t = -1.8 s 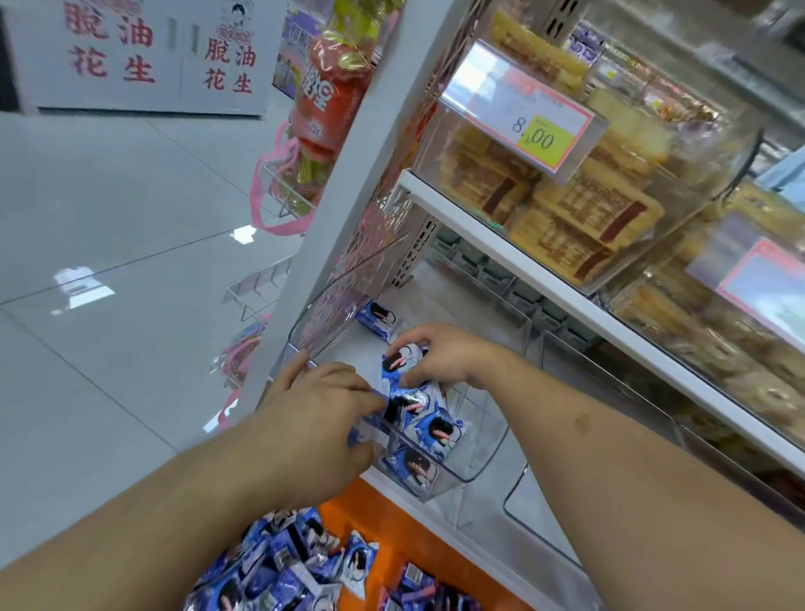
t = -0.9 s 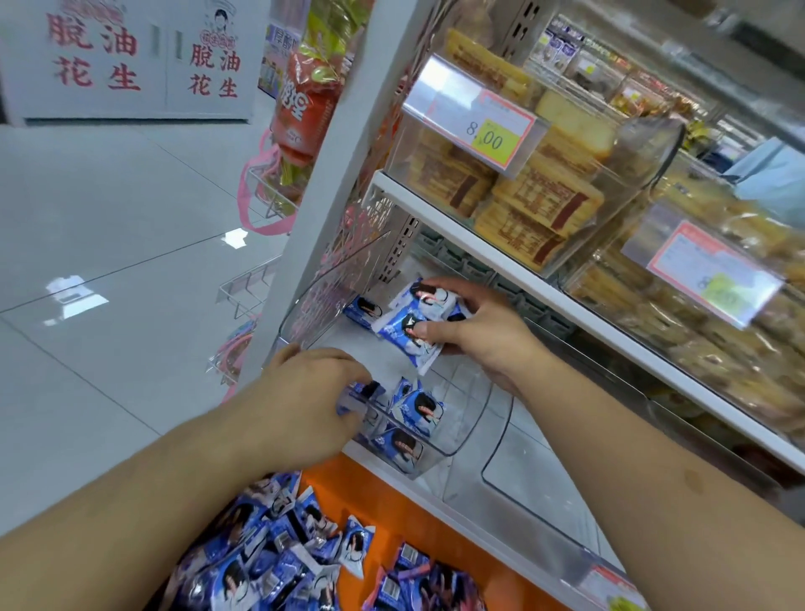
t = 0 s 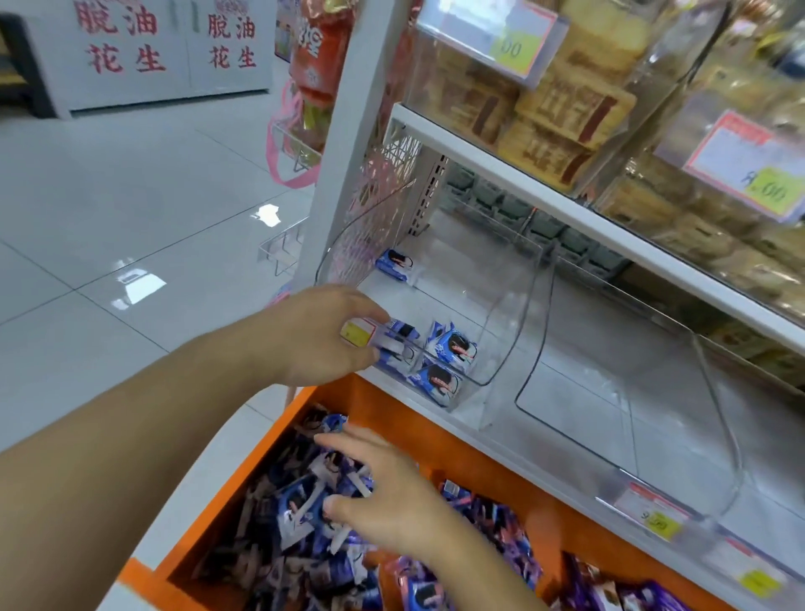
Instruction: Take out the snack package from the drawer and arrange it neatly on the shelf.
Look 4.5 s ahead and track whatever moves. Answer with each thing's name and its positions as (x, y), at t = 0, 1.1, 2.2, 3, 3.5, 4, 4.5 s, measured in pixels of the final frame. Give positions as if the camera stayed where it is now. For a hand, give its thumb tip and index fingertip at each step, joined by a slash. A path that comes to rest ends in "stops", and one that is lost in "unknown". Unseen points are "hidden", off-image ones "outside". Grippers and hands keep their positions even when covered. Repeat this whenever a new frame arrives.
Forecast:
bunch of blue-white cookie packs: (444, 363) (447, 364) (430, 411) hidden hidden hidden hidden
bunch of blue-white cookie packs: (398, 345) (398, 345) (398, 345) (398, 345) (392, 326) (396, 262) (402, 288)
left hand: (383, 344)/(393, 311) (384, 340)/(391, 305) (378, 350)/(386, 320) (383, 341)/(390, 310) (354, 324)/(373, 290) (356, 318)/(371, 287) (360, 325)/(376, 296)
right hand: (328, 497)/(313, 426) (438, 363)/(429, 347) (433, 397)/(434, 375) (431, 355)/(402, 349) (392, 363)/(376, 317) (392, 281)/(389, 253) (407, 297)/(402, 275)

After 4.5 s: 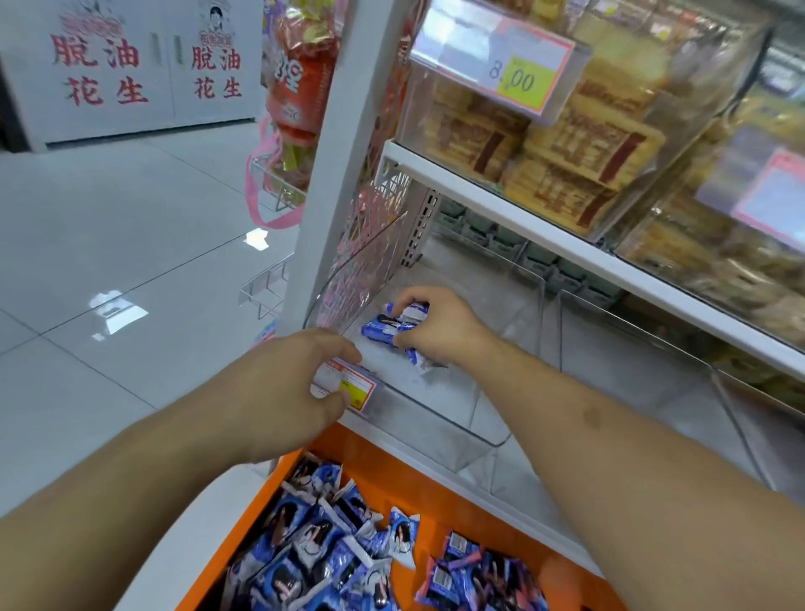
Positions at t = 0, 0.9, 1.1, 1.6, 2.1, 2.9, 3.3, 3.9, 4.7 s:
bunch of blue-white cookie packs: (398, 330) (300, 555) hidden hidden hidden hidden hidden hidden hidden
blue-white cookie pack: hidden hidden hidden hidden (445, 357) (364, 594) hidden hidden hidden
left hand: (353, 385)/(370, 349) (358, 396)/(364, 351) (353, 394)/(363, 352) (359, 389)/(368, 352) (365, 384)/(367, 350) (345, 411)/(370, 359) (468, 493)/(491, 442) outside outside/(504, 585)
right hand: (403, 341)/(397, 317) (278, 603)/(287, 494) (355, 517)/(335, 461) (359, 369)/(351, 358) (454, 362)/(472, 353) outside/(378, 584) outside outside outside

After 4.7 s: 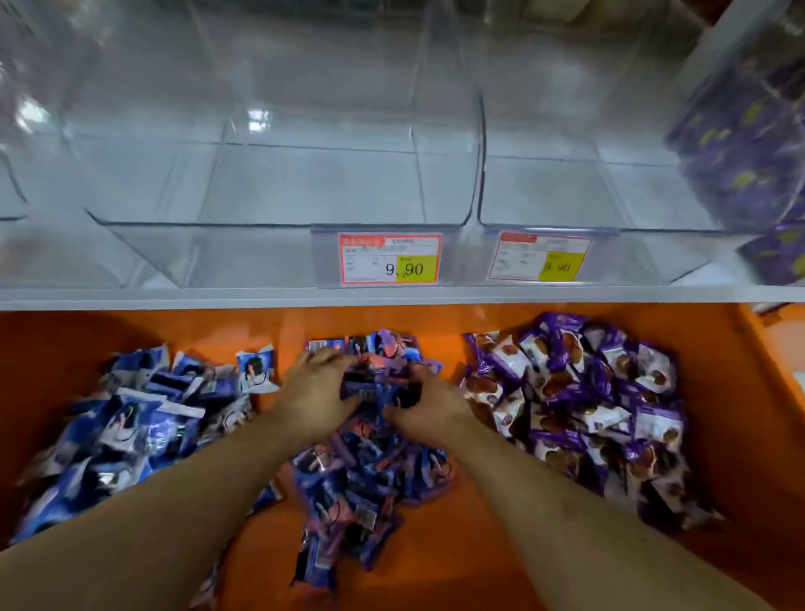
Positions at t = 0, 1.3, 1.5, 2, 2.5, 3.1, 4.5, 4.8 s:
blue-pink cookie pack: (402, 393) (387, 286) (390, 215) (384, 208) (258, 102) (267, 97) stops
blue-pink cookie pack: (362, 385) (60, 272) (5, 124) outside outside outside (298, 82) (290, 83)
left hand: (362, 397)/(357, 359) (103, 288)/(113, 135) (127, 247)/(45, 34) (64, 125)/outside outside outside (58, 141)/outside (57, 142)/outside
right hand: (381, 410)/(401, 380) (361, 361)/(351, 205) (353, 277)/(397, 95) (377, 217)/(418, 106) (248, 98)/(237, 63) (266, 102)/(260, 73) (316, 88)/(308, 63) (323, 84)/(302, 70)

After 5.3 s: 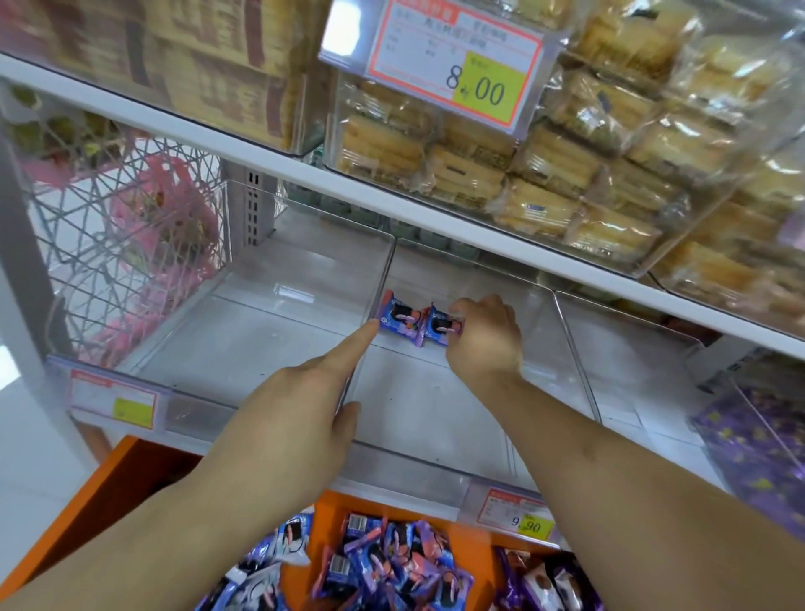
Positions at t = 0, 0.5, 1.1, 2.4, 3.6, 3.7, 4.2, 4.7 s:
blue-pink cookie pack: hidden hidden hidden (481, 580) (526, 370) (517, 353) (495, 346) (500, 340)
blue-pink cookie pack: hidden hidden hidden (575, 598) (610, 434) (605, 434) (602, 443) (588, 442)
left hand: (362, 395)/(370, 297) (387, 451)/(403, 347) (380, 599)/(381, 542) outside/(520, 563) (525, 384)/(528, 361) (514, 364)/(519, 346) (486, 346)/(493, 336) (541, 348)/(549, 344)
right hand: (462, 338)/(456, 315) (487, 499)/(480, 464) outside/(434, 553) outside (648, 451)/(663, 432) (643, 451)/(654, 431) (646, 465)/(651, 418) (620, 467)/(637, 435)

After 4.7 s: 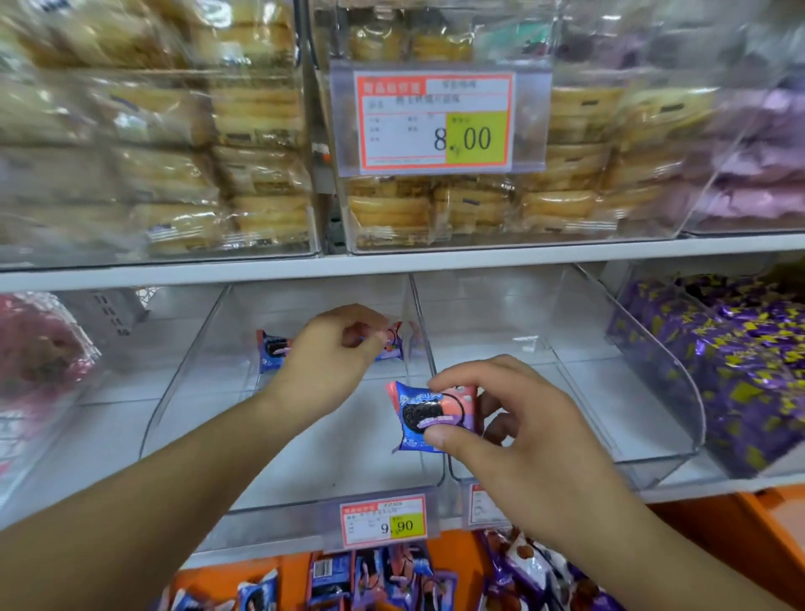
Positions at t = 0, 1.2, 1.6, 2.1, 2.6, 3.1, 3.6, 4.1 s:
blue-pink cookie pack: (433, 416) (378, 349) stops
blue-pink cookie pack: hidden hidden hidden hidden hidden outside (292, 596) (265, 608)
left hand: (379, 335)/(387, 328) (364, 365)/(361, 341) (371, 366)/(363, 337) outside outside outside outside/(290, 607) outside/(262, 523)
right hand: (431, 438)/(433, 399) (431, 438)/(415, 380) (434, 441)/(418, 377) outside/(390, 610) outside outside outside/(342, 594) outside/(318, 504)

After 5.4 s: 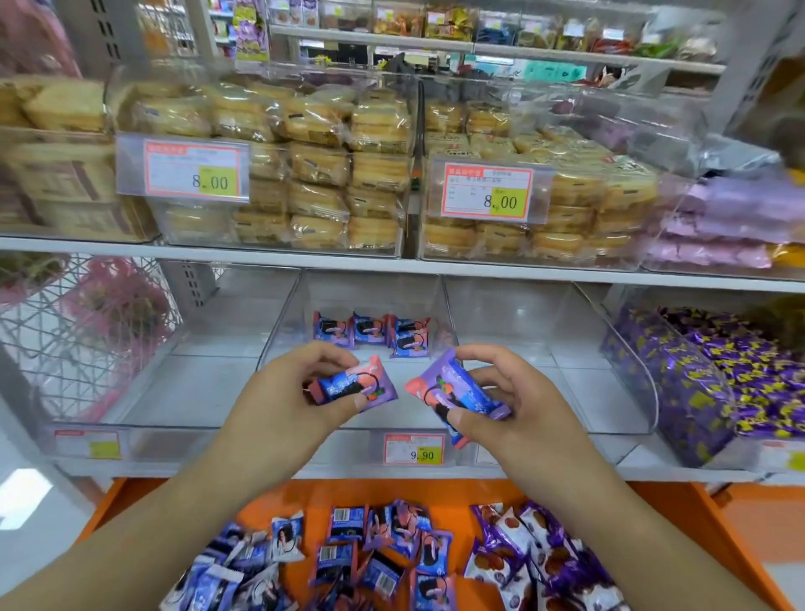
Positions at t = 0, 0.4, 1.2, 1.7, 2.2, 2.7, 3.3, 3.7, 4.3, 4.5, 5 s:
blue-pink cookie pack: (353, 384) (377, 333) (372, 340) stops
blue-pink cookie pack: (455, 394) (477, 379) (467, 377) (384, 419) (333, 339) stops
blue-pink cookie pack: hidden hidden hidden hidden hidden hidden hidden hidden outside outside (324, 536)
blue-pink cookie pack: hidden hidden hidden hidden hidden hidden hidden hidden outside outside (389, 529)
left hand: (368, 402)/(358, 371) (374, 341)/(372, 325) (386, 348)/(392, 345) (372, 436)/(373, 405) (274, 383)/(281, 327) (271, 384)/(282, 332) (263, 397)/(276, 340) (318, 587)/(332, 557) outside outside (322, 557)/(328, 524)
right hand: (450, 410)/(450, 354) (471, 396)/(476, 357) (465, 392)/(474, 364) (388, 425)/(404, 398) (340, 354)/(341, 336) (339, 346)/(337, 330) (331, 379)/(322, 354) outside/(346, 590) outside outside (369, 540)/(383, 502)

